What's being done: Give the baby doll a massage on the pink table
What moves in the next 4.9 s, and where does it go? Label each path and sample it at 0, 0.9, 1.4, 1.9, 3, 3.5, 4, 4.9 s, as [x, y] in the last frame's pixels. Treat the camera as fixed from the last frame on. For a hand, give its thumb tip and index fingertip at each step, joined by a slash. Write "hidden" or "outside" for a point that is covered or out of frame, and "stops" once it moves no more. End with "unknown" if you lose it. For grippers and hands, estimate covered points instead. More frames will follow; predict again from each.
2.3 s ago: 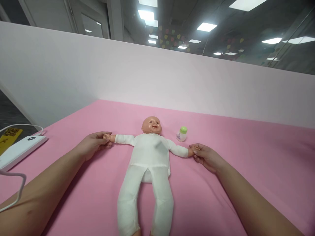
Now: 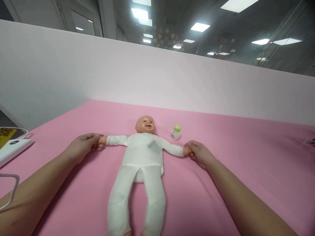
left hand: [102, 135]/[104, 136] [102, 134]/[104, 135] [103, 138]/[102, 136] [104, 140]/[96, 135] [78, 234]/[79, 212] [86, 230]/[83, 213] unknown
right hand: [187, 143]/[186, 148] [187, 142]/[187, 146] [189, 143]/[189, 139] [184, 146]/[185, 141] [186, 146]/[187, 140] [186, 145]/[188, 139] [187, 137]/[192, 128] [160, 145]/[156, 137]

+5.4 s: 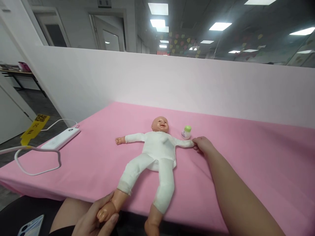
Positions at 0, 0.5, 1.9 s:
right hand: [192, 140]/[195, 140] [170, 140]/[169, 133] [183, 134]/[189, 126]

